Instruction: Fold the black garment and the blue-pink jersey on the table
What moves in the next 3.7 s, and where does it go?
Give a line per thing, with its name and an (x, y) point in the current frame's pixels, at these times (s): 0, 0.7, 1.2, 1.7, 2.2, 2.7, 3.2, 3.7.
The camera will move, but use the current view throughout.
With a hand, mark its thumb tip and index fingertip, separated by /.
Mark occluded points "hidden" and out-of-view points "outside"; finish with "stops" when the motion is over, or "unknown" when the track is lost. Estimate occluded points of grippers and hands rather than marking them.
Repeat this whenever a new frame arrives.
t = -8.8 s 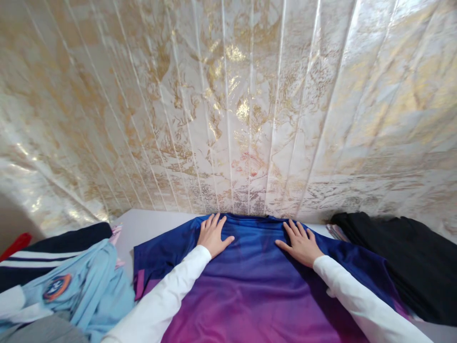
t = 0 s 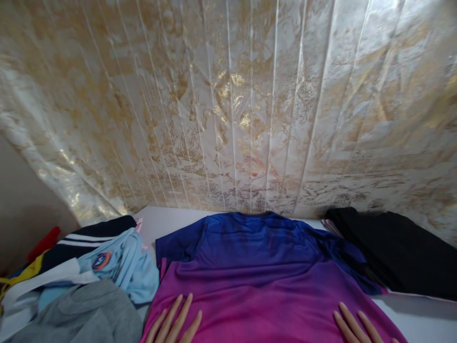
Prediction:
blue-pink gradient jersey: hidden (252, 288) (248, 275) (250, 277) (256, 276) (260, 274) (261, 270) (266, 274)

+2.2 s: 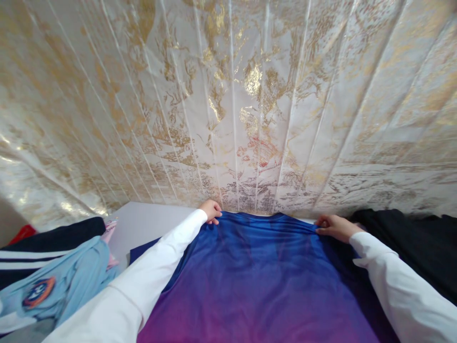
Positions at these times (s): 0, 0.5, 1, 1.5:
blue-pink gradient jersey: (261, 291) (267, 292) (270, 290) (276, 296)
left hand: (225, 212)/(222, 211) (225, 212)/(224, 208) (270, 227)/(277, 224) (313, 253)/(308, 232)

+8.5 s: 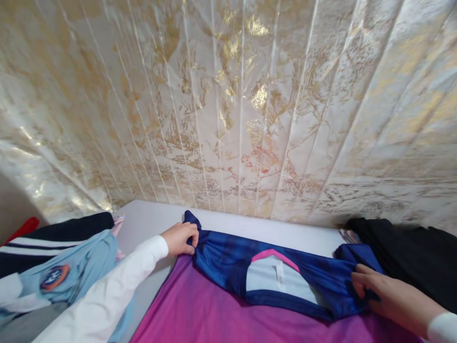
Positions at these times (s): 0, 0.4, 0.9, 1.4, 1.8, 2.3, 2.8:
blue-pink gradient jersey: (264, 310) (270, 282) (269, 281) (264, 286) stops
left hand: (192, 251)/(193, 248) (207, 203)/(205, 205) (233, 234)/(238, 232) (222, 223)/(220, 214) (256, 255)/(254, 234) (236, 260)/(235, 237) (185, 281)/(184, 254)

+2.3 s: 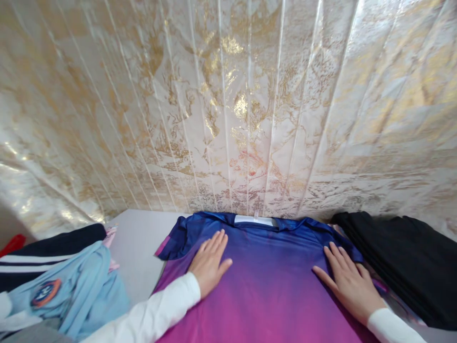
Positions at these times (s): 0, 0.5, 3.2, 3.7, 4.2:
blue-pink gradient jersey: (261, 284) (261, 284) (287, 294) (281, 296) (276, 310)
left hand: (229, 260)/(228, 238) (179, 285)/(177, 259) (189, 252)/(188, 246) (188, 236)/(185, 227) (203, 235)/(202, 224)
right hand: (316, 269)/(318, 252) (274, 313)/(269, 273) (191, 248)/(195, 244) (190, 244)/(193, 239) unknown

